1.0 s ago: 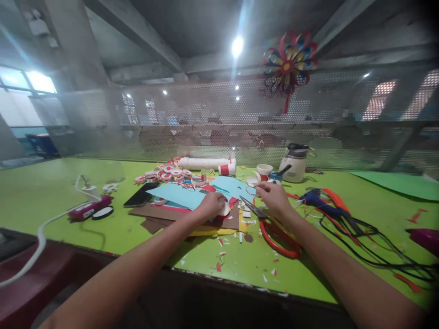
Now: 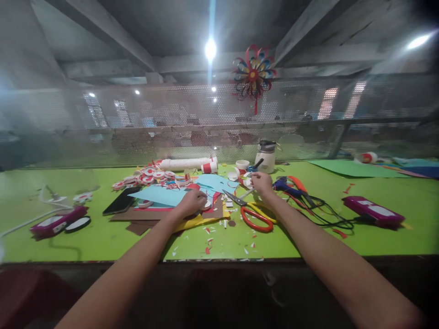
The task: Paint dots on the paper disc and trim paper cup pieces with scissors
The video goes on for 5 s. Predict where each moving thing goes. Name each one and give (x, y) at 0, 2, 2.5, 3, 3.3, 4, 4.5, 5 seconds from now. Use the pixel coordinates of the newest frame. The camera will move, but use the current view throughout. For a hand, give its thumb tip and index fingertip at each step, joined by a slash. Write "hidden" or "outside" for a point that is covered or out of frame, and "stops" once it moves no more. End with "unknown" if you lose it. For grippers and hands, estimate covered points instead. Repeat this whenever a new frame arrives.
white paper disc: (206, 204) (199, 199) stops
red and white paper cup: (248, 180) (248, 180) (248, 180) (248, 180) (248, 180) (248, 180) (246, 173) (238, 172)
left hand: (210, 198)/(209, 194) (199, 200)/(204, 194) (201, 205)/(202, 196) (203, 205)/(202, 196) (203, 206)/(203, 196) (205, 192)/(201, 199) (200, 187)/(199, 197) (198, 187)/(197, 197)

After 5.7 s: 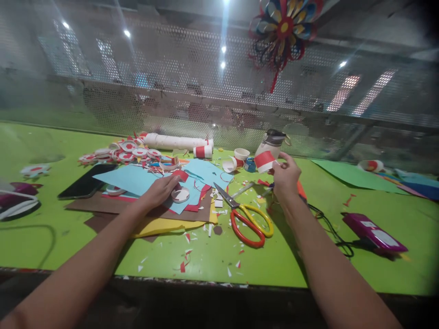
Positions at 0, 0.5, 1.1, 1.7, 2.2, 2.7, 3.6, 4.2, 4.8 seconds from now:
red and white paper cup: (265, 161) (256, 175) (250, 174) (247, 175) (251, 176) (285, 164) (248, 176) (244, 175) (242, 176)
red paper cup piece: (180, 175) (180, 175) (182, 175) (181, 174) (174, 170) (181, 162) (183, 168) (181, 172) (182, 173)
left hand: (181, 177)/(180, 189) (167, 173)/(164, 171) (178, 168)/(175, 166) (173, 164)/(171, 164) (170, 161)/(167, 160) (178, 161)/(173, 154) (179, 168)/(178, 159) (177, 170)/(178, 162) (177, 171)/(179, 163)
right hand: (273, 162)/(278, 153) (262, 163)/(263, 162) (255, 163)/(256, 161) (253, 162)/(253, 159) (259, 160)/(257, 159) (298, 153)/(298, 152) (253, 169)/(252, 161) (252, 164)/(246, 159) (251, 165)/(242, 161)

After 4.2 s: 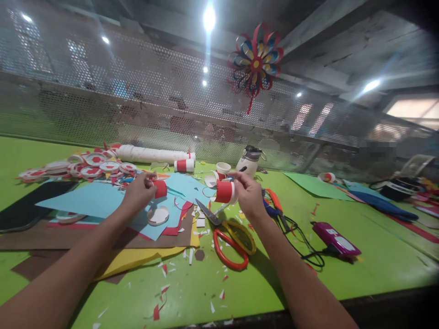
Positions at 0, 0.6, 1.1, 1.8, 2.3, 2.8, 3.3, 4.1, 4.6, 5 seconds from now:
red and white paper cup: (226, 192) (224, 193) (223, 195) (221, 195) (222, 195) (222, 196) (222, 194) (215, 203) (217, 199) (217, 199)
red paper cup piece: (159, 189) (160, 191) (161, 188) (161, 187) (167, 182) (166, 185) (171, 182) (176, 184) (171, 184) (168, 180)
left hand: (154, 187)/(156, 178) (154, 188)/(157, 179) (154, 188)/(157, 177) (156, 189)/(160, 176) (160, 186)/(160, 170) (162, 186)/(159, 169) (168, 187)/(166, 169) (170, 187)/(166, 175) (167, 184)/(166, 173) (166, 181)/(162, 168)
right hand: (233, 181)/(228, 176) (233, 182)/(224, 178) (231, 183)/(222, 179) (229, 184)/(221, 180) (229, 184)/(221, 181) (228, 184)/(221, 181) (230, 183)/(222, 181) (215, 200)/(212, 203) (233, 244)/(225, 230) (239, 249)/(221, 224)

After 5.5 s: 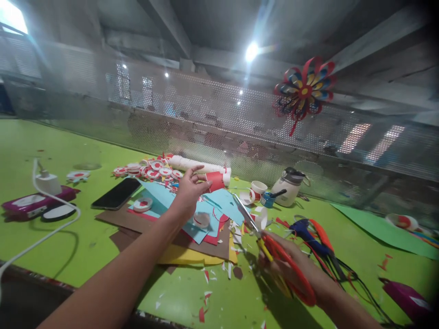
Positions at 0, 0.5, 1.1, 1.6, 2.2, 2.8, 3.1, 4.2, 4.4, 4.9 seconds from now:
red paper cup piece: (215, 181) (219, 185) (223, 187) (224, 188) (224, 190) (225, 189) (225, 190) stops
scissors with red and yellow handles: (259, 234) (251, 234) (253, 237) (252, 238) (251, 239) (251, 239) (253, 241) stops
left hand: (215, 183)/(204, 168) (219, 186)/(210, 171) (224, 189)/(215, 172) (225, 190)/(216, 173) (226, 191)/(217, 175) (225, 191)/(218, 175) (225, 191)/(219, 176) (226, 192)/(220, 177) (226, 193)/(221, 178) (227, 195)/(223, 180)
right hand: (266, 259)/(254, 240) (247, 238)/(241, 238) (246, 241)/(240, 237) (247, 241)/(238, 233) (245, 240)/(236, 234) (246, 241)/(238, 239) (246, 241)/(239, 238) (246, 241)/(239, 243) stops

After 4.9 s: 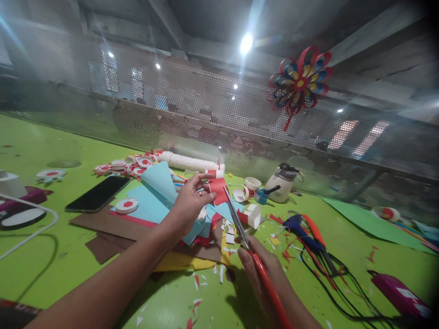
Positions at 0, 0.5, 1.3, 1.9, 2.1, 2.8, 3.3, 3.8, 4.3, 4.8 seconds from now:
left hand: (219, 194)/(214, 177) (220, 194)/(214, 177) (210, 183)/(204, 167) (214, 187)/(210, 174) (214, 187)/(211, 174) (215, 187)/(211, 175) (216, 188)/(212, 175) (216, 188)/(212, 175) (217, 188)/(212, 176) (209, 174)/(212, 181)
right hand: (239, 245)/(232, 244) (238, 246)/(232, 244) (254, 257)/(238, 251) (251, 253)/(239, 253) (251, 253)/(238, 250) (251, 254)/(237, 252) (250, 254)/(237, 251) (250, 254)/(236, 251) (250, 255)/(237, 253) (252, 250)/(238, 247)

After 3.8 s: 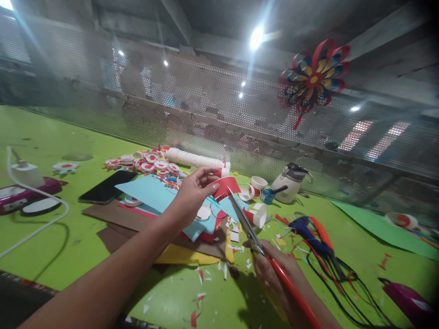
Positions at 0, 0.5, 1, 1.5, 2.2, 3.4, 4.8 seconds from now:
red paper cup piece: (226, 187) (226, 188) (227, 186) (228, 184) (225, 194) (232, 200) (234, 204)
scissors with red and yellow handles: (257, 246) (257, 246) (259, 243) (258, 237) (273, 235) (260, 243) (261, 245)
left hand: (222, 185)/(219, 172) (224, 186)/(219, 173) (216, 171)/(219, 178) (227, 187)/(221, 188) (224, 192)/(215, 190) (236, 192)/(221, 187) (236, 193)/(223, 189)
right hand: (256, 252)/(241, 248) (255, 254)/(242, 251) (258, 248)/(243, 245) (257, 245)/(244, 244) (266, 245)/(258, 232) (258, 255)/(244, 243) (259, 254)/(247, 244)

